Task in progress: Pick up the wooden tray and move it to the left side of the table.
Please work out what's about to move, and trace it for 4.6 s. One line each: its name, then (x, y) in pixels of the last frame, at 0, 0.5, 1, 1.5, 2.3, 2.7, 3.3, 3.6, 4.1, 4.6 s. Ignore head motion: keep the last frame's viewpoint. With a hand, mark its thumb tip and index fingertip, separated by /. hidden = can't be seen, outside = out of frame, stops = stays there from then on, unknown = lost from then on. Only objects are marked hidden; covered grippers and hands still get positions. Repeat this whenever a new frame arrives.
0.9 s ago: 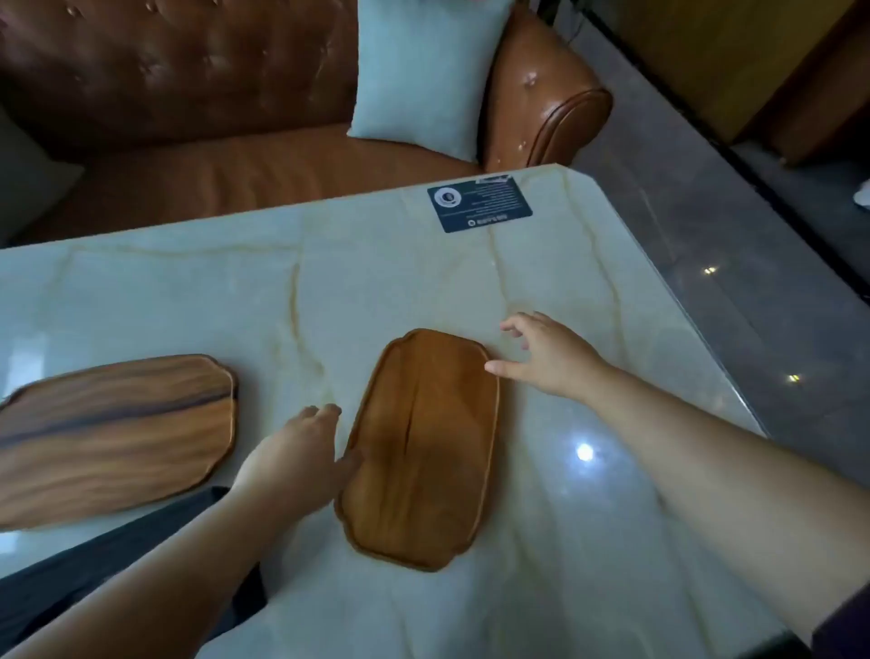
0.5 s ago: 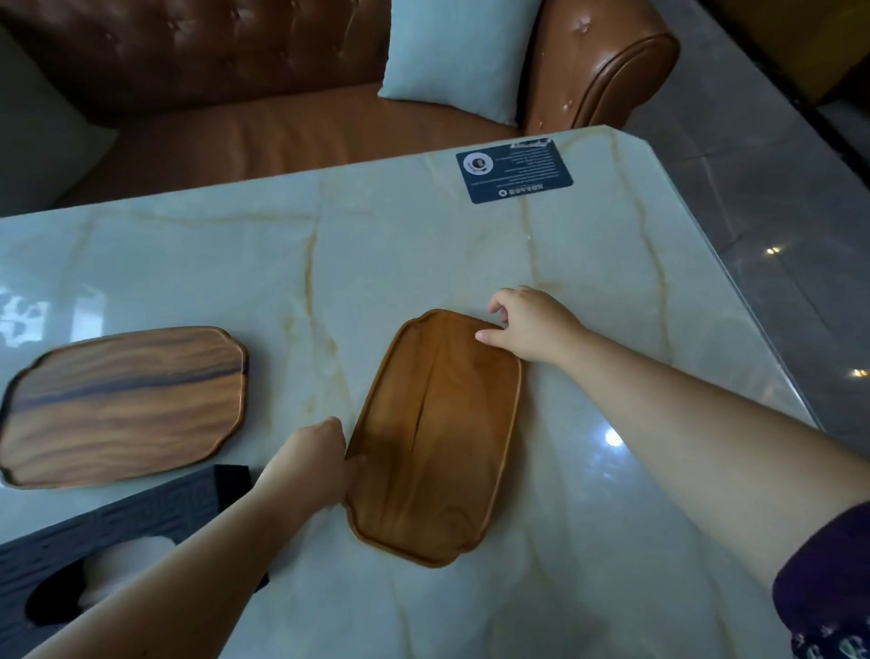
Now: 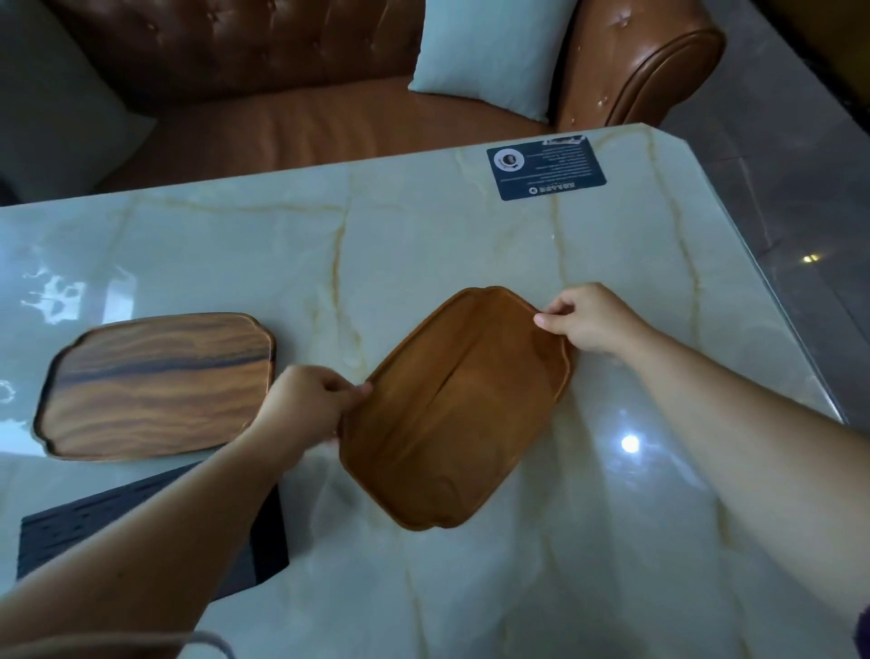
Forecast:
plain brown scalloped wooden tray: (455, 406) (291, 339) (153, 360) (190, 381) (201, 384) (215, 382) (183, 370) (112, 377) outside outside
left hand: (372, 387)/(360, 406) (200, 276)/(186, 285) (65, 287)/(50, 293) (110, 314)/(103, 321) (47, 346)/(34, 340) (40, 390)/(45, 412) outside outside outside outside
right hand: (534, 319)/(542, 323) (416, 304)/(423, 312) (259, 345)/(272, 352) (268, 376)/(279, 383) (257, 355)/(281, 363) (256, 359)/(278, 372) (222, 340)/(231, 355) (104, 333)/(112, 351) outside outside

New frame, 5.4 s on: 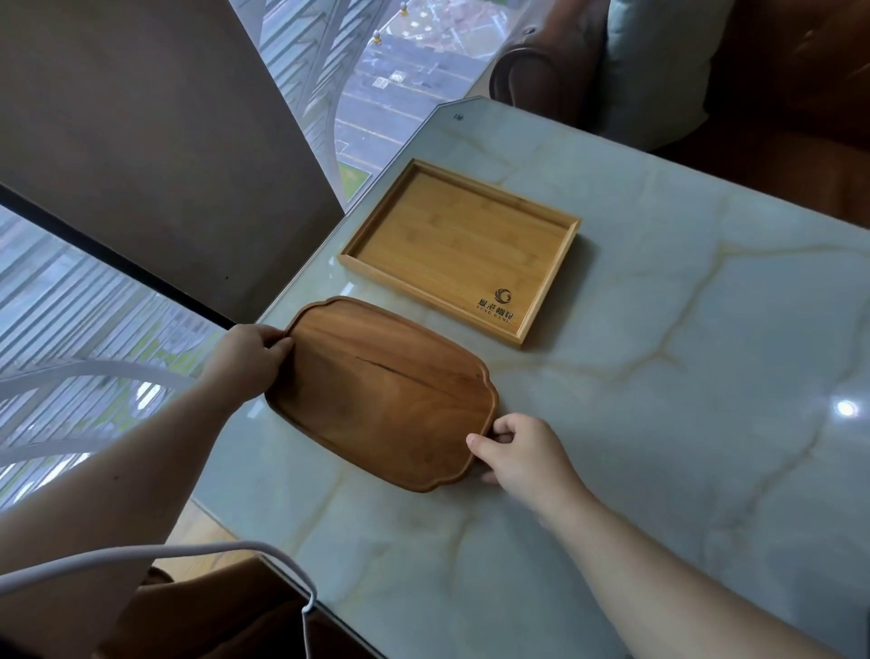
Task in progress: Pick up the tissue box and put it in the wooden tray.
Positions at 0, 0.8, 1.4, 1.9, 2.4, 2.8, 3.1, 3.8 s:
plain brown scalloped wooden tray: (382, 393) (375, 376) stops
black tissue box: outside outside outside outside outside (846, 538) (695, 442) (486, 250)
left hand: (290, 338)/(288, 338) (815, 521)/(754, 400) outside outside outside (845, 638)/(836, 466) (669, 509)/(672, 368) (430, 270)/(490, 166)
right hand: (464, 437)/(481, 448) outside outside outside outside outside (803, 568)/(795, 422) (507, 310)/(542, 215)

